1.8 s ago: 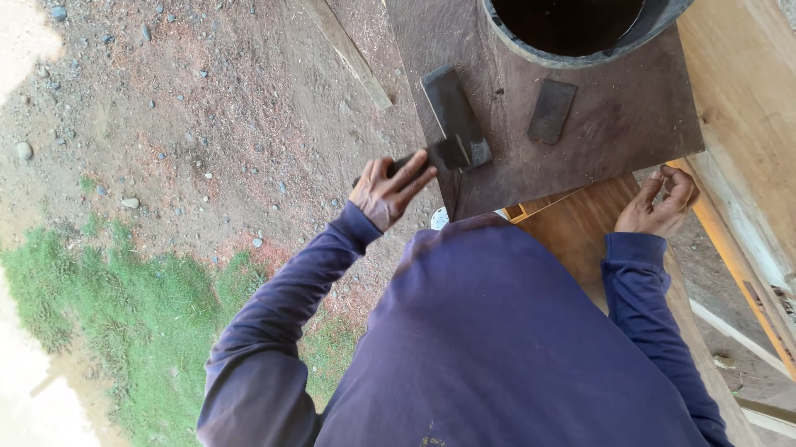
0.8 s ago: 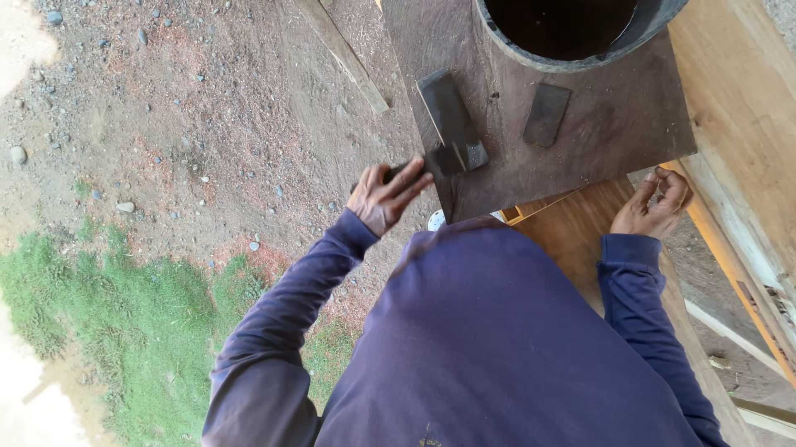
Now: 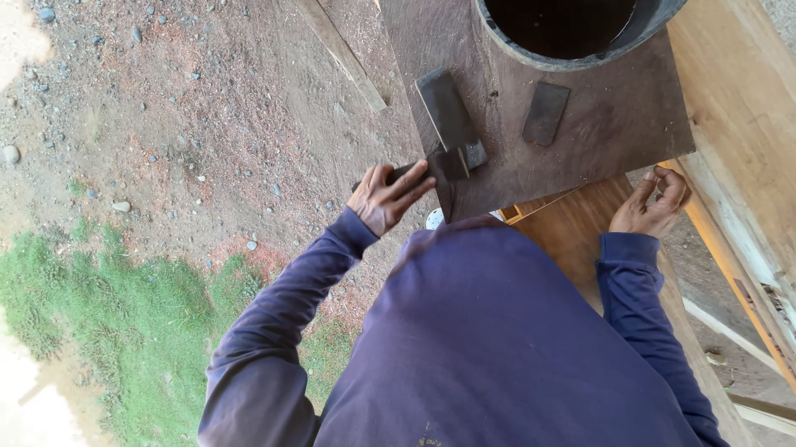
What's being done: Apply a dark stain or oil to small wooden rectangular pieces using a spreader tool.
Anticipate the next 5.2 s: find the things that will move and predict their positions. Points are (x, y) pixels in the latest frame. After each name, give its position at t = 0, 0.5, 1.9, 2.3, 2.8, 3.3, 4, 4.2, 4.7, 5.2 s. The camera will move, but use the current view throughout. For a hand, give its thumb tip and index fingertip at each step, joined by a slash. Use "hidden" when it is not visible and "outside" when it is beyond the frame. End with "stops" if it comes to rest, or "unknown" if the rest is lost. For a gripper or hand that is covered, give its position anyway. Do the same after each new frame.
flat dark metal blade: (413, 176) (399, 152) (412, 176) (411, 174) (400, 157) (412, 178) (408, 163) (402, 159) (401, 154) (412, 174)
left hand: (402, 194)/(433, 179) (396, 178)/(422, 154) (402, 195)/(433, 178) (404, 192)/(431, 176) (400, 182)/(422, 159) (405, 201)/(434, 181) (407, 185)/(431, 166) (402, 179)/(425, 160) (401, 178)/(425, 156) (406, 196)/(433, 179)

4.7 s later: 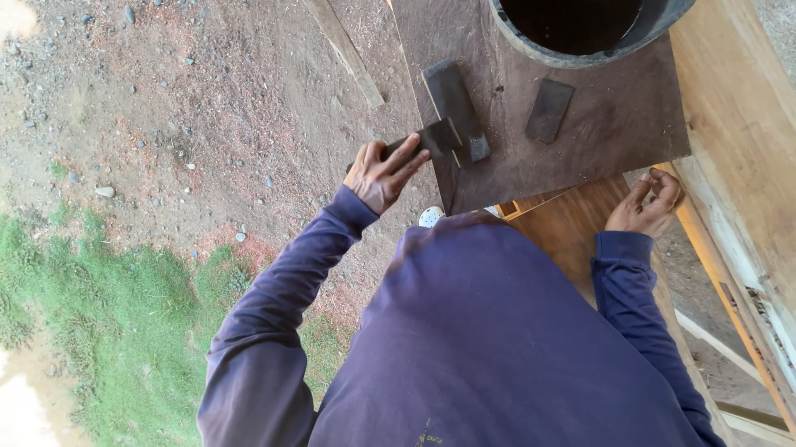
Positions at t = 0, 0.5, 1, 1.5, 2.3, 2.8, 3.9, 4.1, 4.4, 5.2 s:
flat dark metal blade: (404, 149) (414, 170) (403, 151) (413, 170) (407, 164) (403, 157) (404, 164) (404, 165) (406, 166) (412, 170)
left hand: (402, 174)/(428, 152) (407, 191)/(435, 174) (399, 176)/(423, 153) (410, 188)/(434, 172) (402, 184)/(429, 169) (404, 181)/(427, 159) (399, 185)/(426, 166) (402, 182)/(426, 165) (403, 184)/(427, 168) (406, 189)/(433, 172)

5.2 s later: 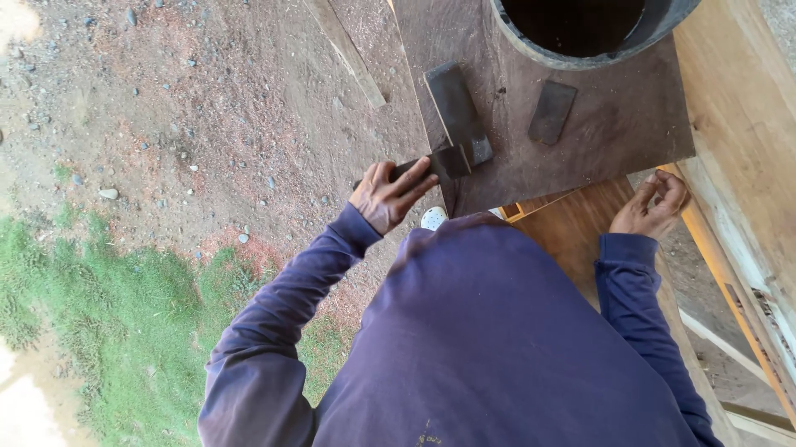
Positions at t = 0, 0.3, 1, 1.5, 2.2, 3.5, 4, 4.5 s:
flat dark metal blade: (413, 173) (415, 174) (407, 169) (413, 171) (411, 170) (414, 170) (407, 155) (414, 171)
left hand: (407, 192)/(434, 175) (408, 195)/(437, 176) (407, 186)/(431, 170) (407, 192)/(433, 174) (407, 190)/(432, 173) (411, 193)/(435, 174) (406, 180)/(428, 158) (406, 192)/(434, 174)

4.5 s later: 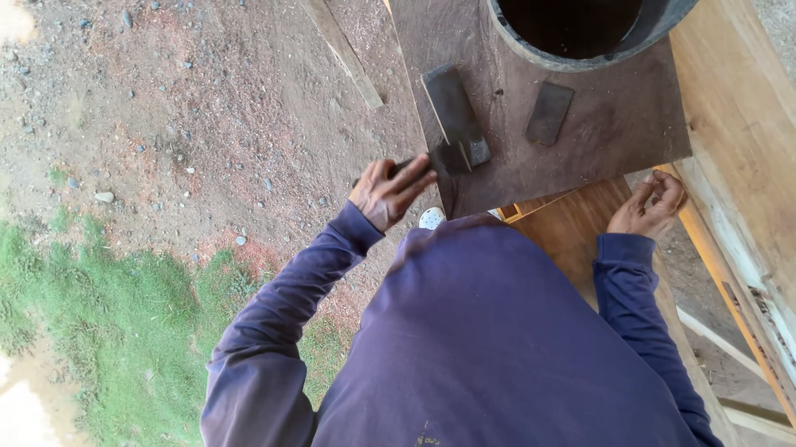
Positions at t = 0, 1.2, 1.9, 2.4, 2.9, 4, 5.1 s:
flat dark metal blade: (412, 170) (412, 168) (412, 167) (408, 153) (413, 168) (405, 157) (409, 167)
left hand: (404, 191)/(432, 172) (406, 192)/(433, 172) (408, 190)/(433, 170) (410, 178)/(429, 156) (409, 193)/(434, 172) (406, 182)/(426, 161) (409, 189)/(431, 170)

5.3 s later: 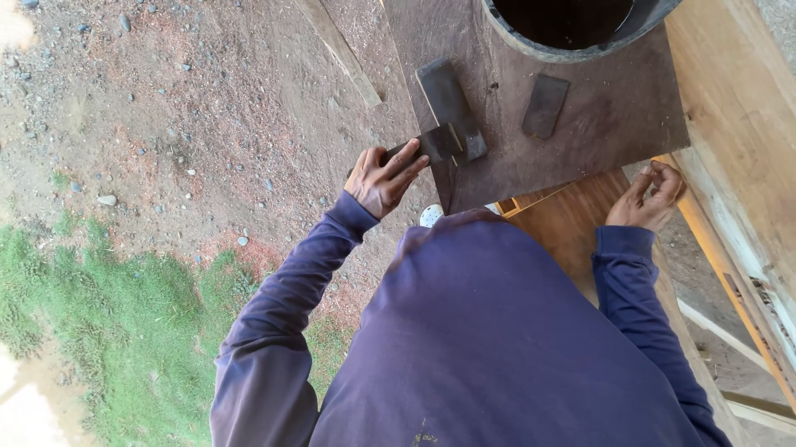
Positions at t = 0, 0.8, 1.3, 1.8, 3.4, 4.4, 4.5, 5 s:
flat dark metal blade: (404, 153) (405, 163) (404, 154) (411, 171) hidden outside outside (422, 59)
left hand: (407, 179)/(425, 156) (408, 186)/(425, 166) (407, 177)/(425, 158) (394, 163)/(413, 145) outside outside outside (427, 35)/(439, 44)

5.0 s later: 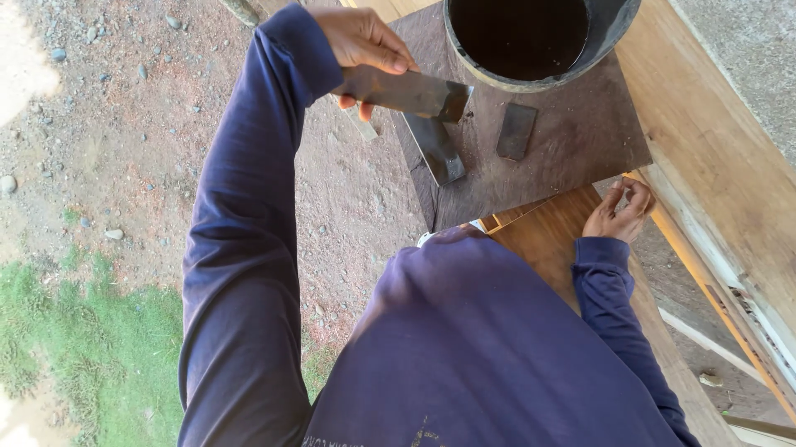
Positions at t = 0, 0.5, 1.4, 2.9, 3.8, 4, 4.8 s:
flat dark metal blade: (400, 92) (383, 131) (392, 176) (393, 157) (396, 157) (389, 153) (392, 151)
left hand: (403, 71)/(415, 79) (381, 115)/(398, 118) (381, 160)/(399, 161) (410, 173)/(399, 137) (409, 171)/(399, 137) stops

